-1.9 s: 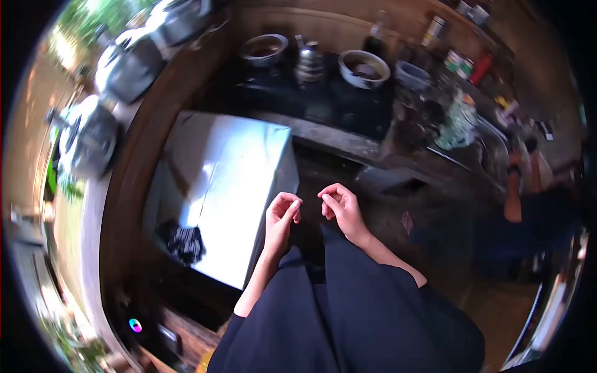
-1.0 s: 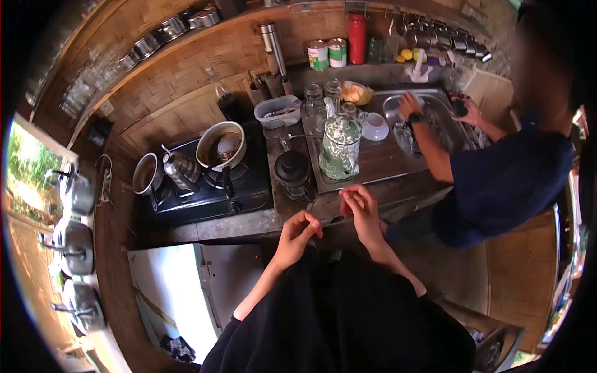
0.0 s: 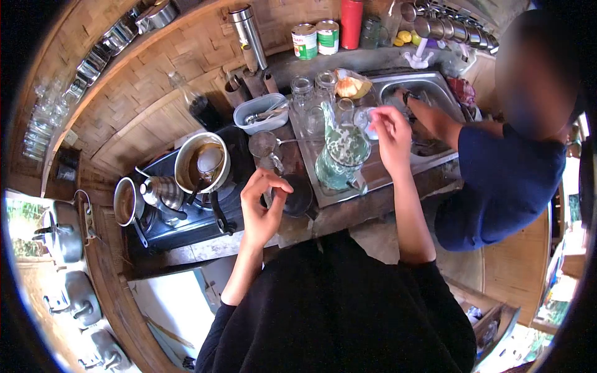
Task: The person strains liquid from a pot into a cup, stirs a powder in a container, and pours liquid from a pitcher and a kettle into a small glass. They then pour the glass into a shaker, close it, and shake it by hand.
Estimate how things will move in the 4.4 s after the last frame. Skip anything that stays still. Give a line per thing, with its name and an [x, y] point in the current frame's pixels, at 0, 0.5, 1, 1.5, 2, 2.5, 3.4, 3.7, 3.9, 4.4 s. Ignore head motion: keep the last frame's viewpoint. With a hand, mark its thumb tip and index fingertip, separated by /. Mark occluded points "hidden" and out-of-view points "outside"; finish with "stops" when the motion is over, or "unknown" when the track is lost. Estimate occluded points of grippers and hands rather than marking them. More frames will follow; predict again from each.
clear glass mug: [345, 111] [339, 112] [333, 113] [328, 114] [324, 89] [336, 89] [183, 319] [185, 332] stops
left hand: [282, 189]/[287, 189] [300, 162]/[306, 157] [292, 162]/[296, 157] [287, 173]/[291, 166] [288, 187]/[292, 180] [299, 189]/[297, 173] [192, 329]/[193, 324] [194, 338]/[197, 333] [197, 338]/[198, 337] [177, 309]/[184, 309]
right hand: [373, 115]/[373, 115] [329, 106]/[315, 98] [325, 118]/[307, 110] [323, 127]/[308, 110] [341, 103]/[320, 80] [359, 124]/[345, 58] [191, 325]/[176, 312] [196, 330]/[185, 322] [189, 325]/[179, 319] [209, 290]/[201, 283]

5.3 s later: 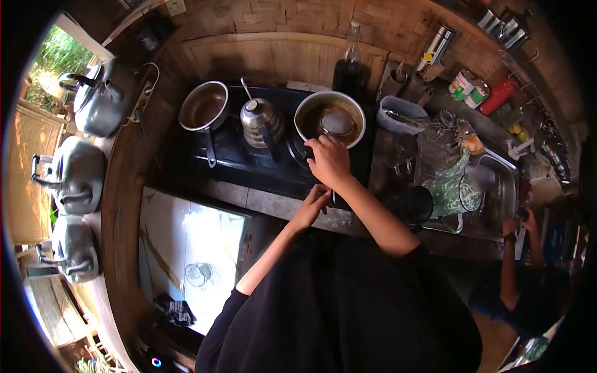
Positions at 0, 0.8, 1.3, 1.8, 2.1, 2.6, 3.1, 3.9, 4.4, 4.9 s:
mesh strainer with black handle: [337, 124] [341, 114] [337, 136] [343, 109] [339, 111] [332, 107] [332, 109] [323, 122] [332, 115] [337, 115]
left hand: [330, 191]/[331, 191] [330, 169]/[336, 179] [324, 169]/[329, 180] [324, 169]/[330, 180] [324, 169]/[330, 180] [324, 170]/[330, 179] [324, 170]/[329, 180] [324, 170]/[329, 179] [323, 171]/[328, 179] [327, 163]/[340, 163]
right hand: [310, 156]/[310, 145] [356, 122]/[361, 120] [360, 146]/[365, 140] [378, 125]/[381, 125] [381, 133]/[382, 134] [372, 133]/[377, 131] [337, 119]/[342, 115] [342, 134]/[345, 129] [346, 133]/[350, 128] [344, 160]/[350, 154]

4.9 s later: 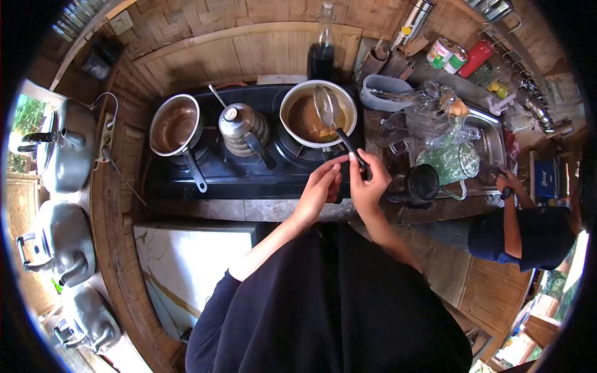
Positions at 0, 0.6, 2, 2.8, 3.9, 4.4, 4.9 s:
metal saucepan with black handle: [318, 114] [318, 114] [320, 115] [327, 116] [386, 214] [325, 283] [246, 333]
mesh strainer with black handle: [325, 105] [322, 106] [320, 114] [313, 111] [335, 247] [274, 305] [224, 323]
left hand: [337, 165]/[349, 161] [323, 156]/[329, 164] [300, 160]/[304, 169] [297, 172]/[299, 174] [331, 294]/[331, 294] [295, 336]/[297, 334] [257, 347]/[251, 338]
right hand: [353, 157]/[359, 150] [339, 195]/[355, 179] [334, 170]/[321, 176] [338, 170]/[335, 179] [401, 254]/[398, 259] [371, 307]/[371, 309] [308, 352]/[312, 352]

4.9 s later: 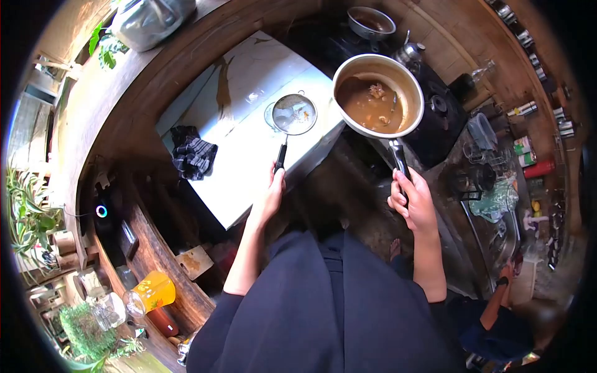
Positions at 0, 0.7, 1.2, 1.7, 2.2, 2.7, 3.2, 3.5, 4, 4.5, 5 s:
metal saucepan with black handle: [378, 96] [313, 88] [303, 81] [299, 80] [296, 81] [293, 80] [292, 79] [286, 75] [279, 73] stops
mesh strainer with black handle: [294, 115] [279, 113] [274, 113] [275, 113] [275, 112] [274, 112] [274, 113] [269, 111] [263, 108] stops
left hand: [282, 171]/[280, 164] [269, 161]/[268, 156] [271, 159]/[271, 161] [271, 158]/[272, 161] [272, 160]/[272, 161] [271, 160]/[272, 161] [271, 161]/[271, 161] [267, 159]/[267, 158] [263, 157]/[262, 153] stops
right hand: [399, 171]/[396, 179] [333, 153]/[339, 162] [322, 150]/[328, 156] [321, 152]/[325, 158] [319, 153]/[325, 158] [318, 152]/[323, 156] [317, 151]/[323, 156] [313, 148]/[318, 152] stops

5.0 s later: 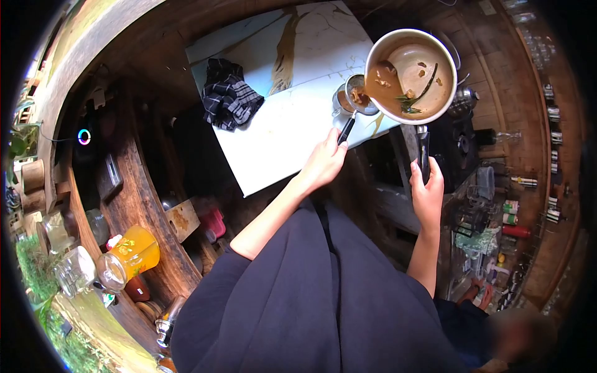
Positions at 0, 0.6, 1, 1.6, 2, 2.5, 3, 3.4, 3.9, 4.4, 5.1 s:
metal saucepan with black handle: [410, 76] [411, 75] [409, 74] [410, 72] [408, 70] [404, 70] stops
left hand: [344, 144]/[339, 139] [343, 142]/[338, 137] [343, 140]/[338, 135] [346, 139]/[340, 133] [345, 138]/[338, 128] [345, 139]/[339, 132] [342, 137]/[336, 132] [348, 136]/[342, 130] stops
right hand: [412, 163]/[414, 167] [412, 162]/[413, 164] [412, 161]/[413, 163] [411, 159]/[412, 162] [413, 160]/[414, 163] [410, 161]/[413, 161] [405, 160]/[407, 160] [404, 160]/[408, 155] [403, 160]/[409, 154] [402, 160]/[412, 153] [404, 163]/[414, 156]

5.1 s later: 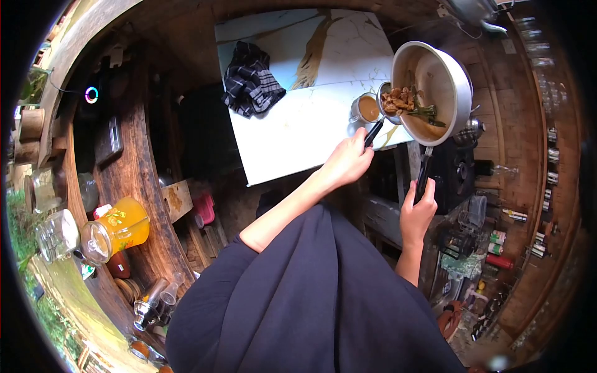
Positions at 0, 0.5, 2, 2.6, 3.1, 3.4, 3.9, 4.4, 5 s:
metal saucepan with black handle: [431, 93] [433, 94] [440, 94] [437, 96] [440, 99] [446, 101] [450, 106] [437, 132] [435, 133]
right hand: [415, 183]/[425, 177] [414, 183]/[424, 178] [419, 185]/[428, 181] [420, 188]/[430, 181] [420, 189]/[428, 186] [422, 190]/[430, 187] [420, 185]/[420, 183] [422, 185]/[417, 187] [419, 186]/[415, 188]

